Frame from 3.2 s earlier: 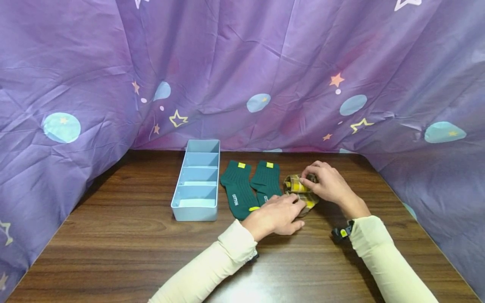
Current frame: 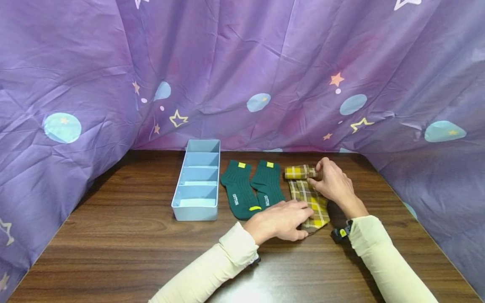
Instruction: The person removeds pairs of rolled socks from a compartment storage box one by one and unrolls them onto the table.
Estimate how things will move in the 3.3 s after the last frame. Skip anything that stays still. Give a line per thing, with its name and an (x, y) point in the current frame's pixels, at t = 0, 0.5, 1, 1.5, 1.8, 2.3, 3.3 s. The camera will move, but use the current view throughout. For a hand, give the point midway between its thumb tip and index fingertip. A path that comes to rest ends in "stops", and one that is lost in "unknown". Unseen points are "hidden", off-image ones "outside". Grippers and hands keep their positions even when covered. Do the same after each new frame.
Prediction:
yellow plaid sock: (309, 200) (311, 200) (313, 203) (312, 203) (312, 198) (314, 198) (326, 194)
yellow plaid sock: (296, 177) (294, 184) (293, 182) (294, 181) (293, 181) (295, 185) (301, 189)
left hand: (313, 225) (312, 225) (317, 217) (305, 215) (308, 212) (309, 215) (304, 219)
right hand: (318, 175) (307, 175) (307, 175) (308, 183) (309, 187) (314, 188) (326, 186)

